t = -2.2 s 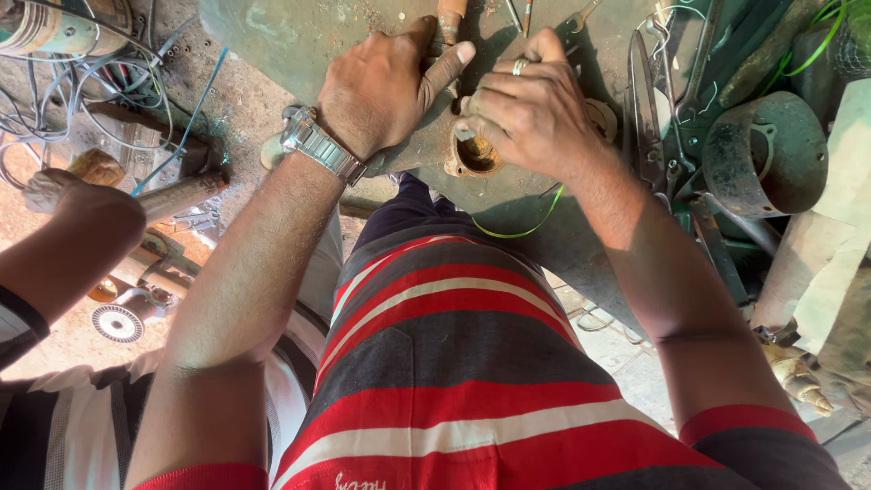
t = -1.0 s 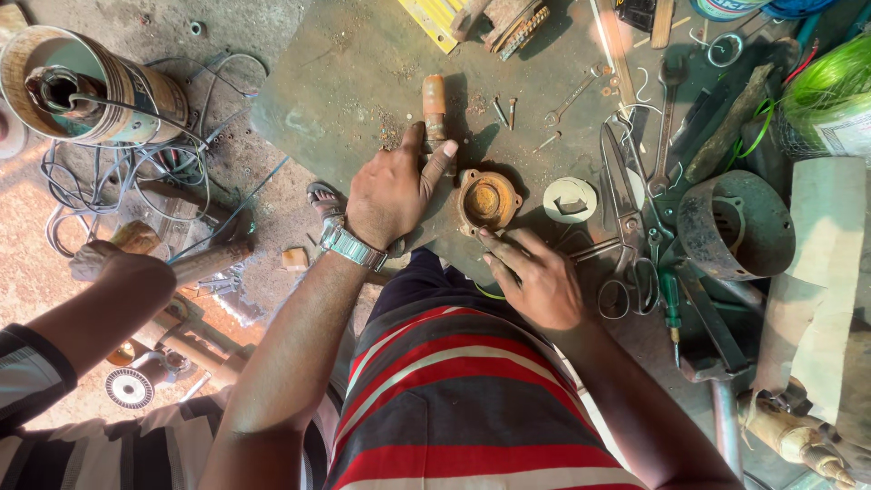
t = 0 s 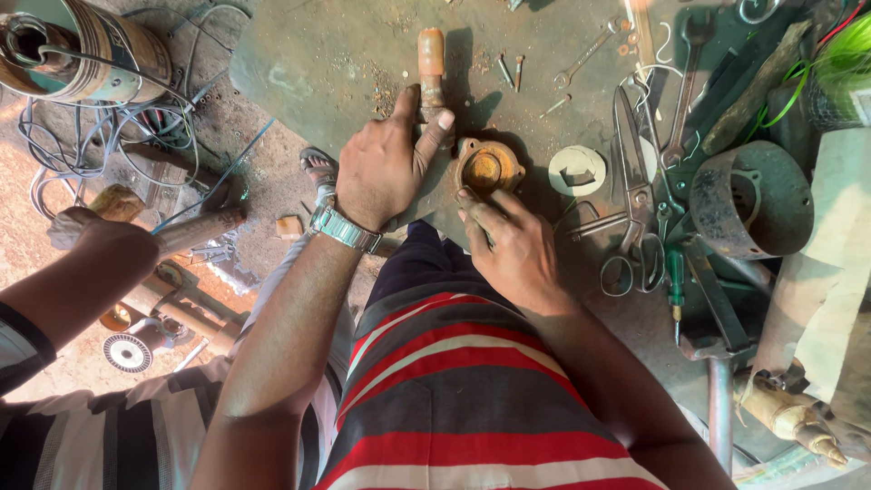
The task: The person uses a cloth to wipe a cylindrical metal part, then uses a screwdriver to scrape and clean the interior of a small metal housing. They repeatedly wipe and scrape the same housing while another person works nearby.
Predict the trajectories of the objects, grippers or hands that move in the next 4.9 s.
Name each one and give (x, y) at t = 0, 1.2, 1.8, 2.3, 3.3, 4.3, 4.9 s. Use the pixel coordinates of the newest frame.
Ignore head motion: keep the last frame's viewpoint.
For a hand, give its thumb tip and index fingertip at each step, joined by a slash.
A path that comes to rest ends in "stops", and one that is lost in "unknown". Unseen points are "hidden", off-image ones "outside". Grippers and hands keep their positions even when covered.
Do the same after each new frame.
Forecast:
rusty round metal housing with orange-tipped pipe fitting: (476, 163) (478, 157) (482, 153) (484, 144) (484, 143) (483, 135) (484, 136)
short flat metal scraper blade: (471, 203) (468, 182) (479, 194) (479, 183) (481, 180) (472, 173) (471, 164)
left hand: (448, 121)/(410, 87) (449, 118)/(410, 89) (445, 114)/(408, 87) (442, 122)/(406, 102) (441, 120)/(404, 103) (440, 128)/(388, 93) (440, 134)/(382, 98)
right hand: (471, 223)/(466, 200) (470, 211)/(463, 182) (481, 216)/(477, 190) (475, 207)/(472, 187) (478, 196)/(475, 173) (472, 186)/(465, 161) (470, 178)/(467, 158)

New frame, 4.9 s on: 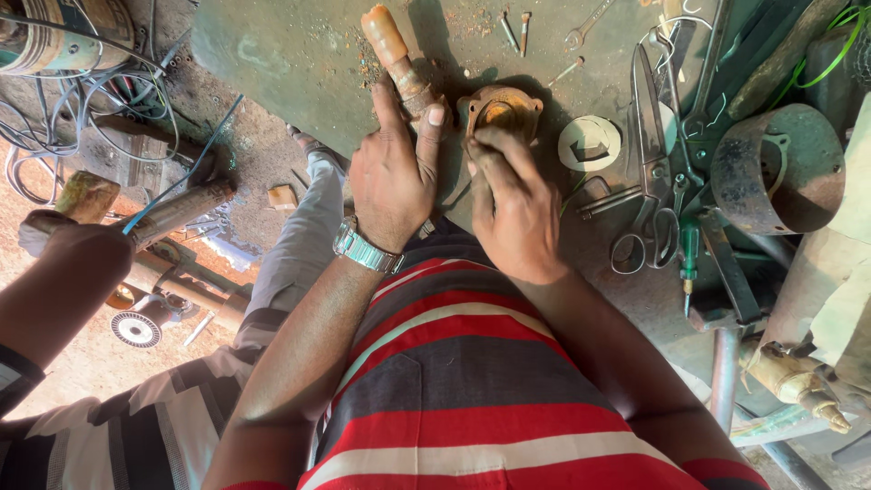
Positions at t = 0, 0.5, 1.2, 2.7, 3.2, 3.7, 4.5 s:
short flat metal scraper blade: (474, 150) (472, 154) (486, 142) (477, 144) (478, 128) (474, 119) (470, 115)
left hand: (438, 115)/(370, 75) (437, 115)/(373, 75) (434, 116)/(372, 76) (424, 102)/(388, 79) stops
right hand: (474, 166)/(470, 144) (473, 163)/(468, 141) (482, 165)/(482, 140) (471, 171)/(471, 136) (472, 157)/(471, 128) (473, 150)/(473, 123) (471, 138)/(470, 110)

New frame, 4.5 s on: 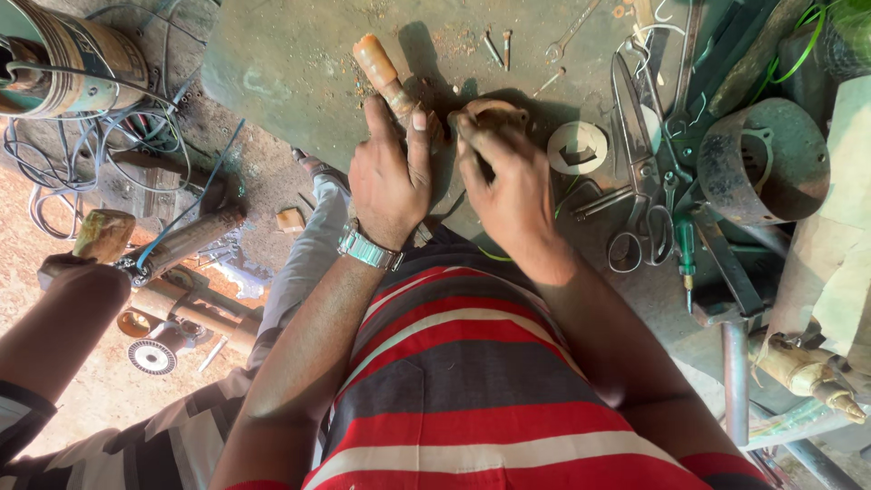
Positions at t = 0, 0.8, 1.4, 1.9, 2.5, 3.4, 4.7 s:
rusty round metal housing with orange-tipped pipe fitting: (476, 116) (476, 135) (476, 133) (475, 133) (474, 132) (471, 132) (462, 139)
short flat metal scraper blade: (461, 127) (533, 131) (522, 127) (514, 109) (506, 116) (501, 97) (581, 246)
left hand: (421, 119)/(381, 99) (426, 108)/(377, 85) (423, 110)/(372, 84) (423, 108)/(380, 87) (425, 108)/(380, 88) (427, 104)/(387, 89) (418, 132)/(388, 105)
right hand: (464, 147)/(462, 121) (534, 133)/(550, 96) (520, 142)/(539, 94) (512, 134)/(529, 85) (509, 128)/(522, 82) (492, 126)/(508, 74) (584, 263)/(593, 237)

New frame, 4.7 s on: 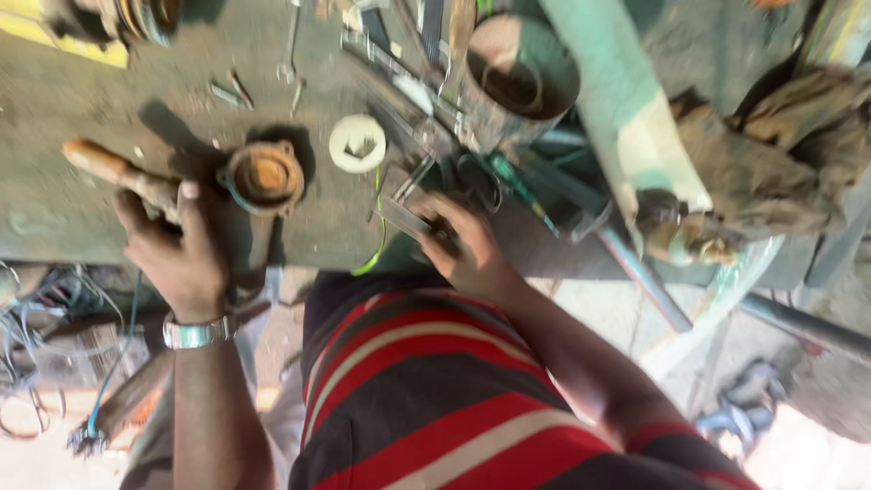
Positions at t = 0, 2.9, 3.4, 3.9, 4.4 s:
rusty round metal housing with orange-tipped pipe fitting: (250, 177) (244, 153) (253, 162) (264, 154) (255, 138)
pliers with dark green handles: hidden hidden hidden outside (73, 343)
left hand: (188, 191)/(155, 180) (190, 154)/(157, 161) (196, 163)/(161, 176) (214, 159)/(171, 172) (203, 124)/(157, 136)

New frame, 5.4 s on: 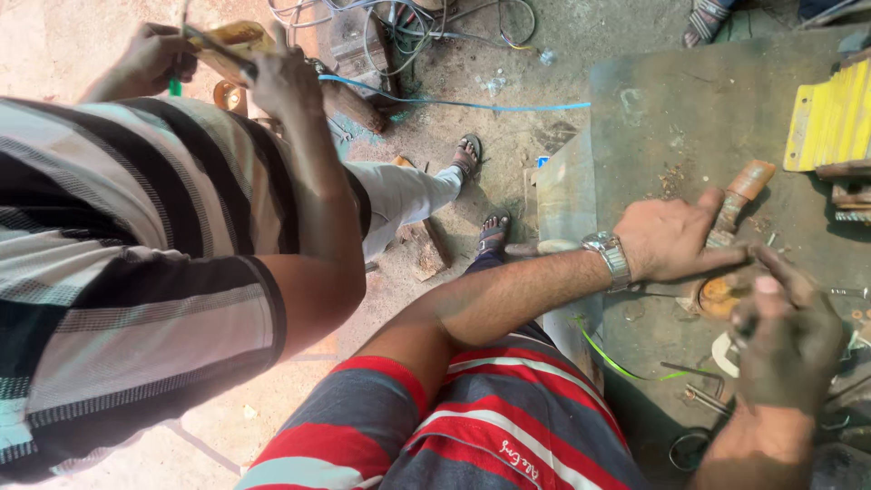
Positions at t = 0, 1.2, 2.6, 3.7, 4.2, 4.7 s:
rusty round metal housing with orange-tipped pipe fitting: (720, 283) (707, 295) (692, 289) stops
short flat metal scraper blade: hidden (720, 343) (717, 330) (712, 330) (708, 330) (701, 324)
left hand: (734, 258)/(704, 198) (705, 265)/(670, 223) (695, 255)/(677, 197) (704, 256)/(679, 206) (701, 255)/(675, 207) (693, 255)/(675, 193)
right hand: (753, 283)/(760, 253) (701, 352)/(718, 342) (706, 339)/(739, 326) (707, 340)/(739, 328) (703, 343)/(735, 329) (692, 341)/(723, 328)

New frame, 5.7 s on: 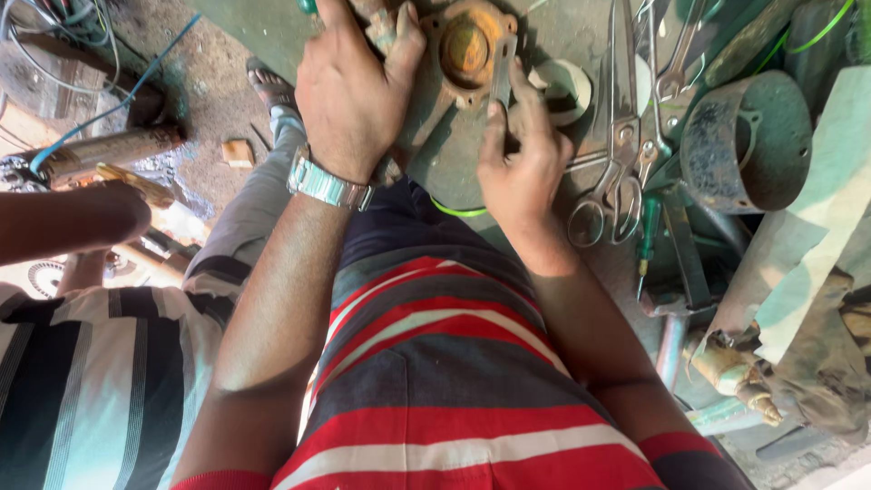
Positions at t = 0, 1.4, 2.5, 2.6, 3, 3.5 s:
short flat metal scraper blade: (502, 75) (478, 93) (497, 76) (473, 105) (477, 89) (473, 109)
right hand: (492, 118)/(507, 78) (472, 122)/(491, 78) (482, 122)/(509, 77) (479, 125)/(507, 83) (471, 125)/(489, 84) (472, 140)/(487, 102)

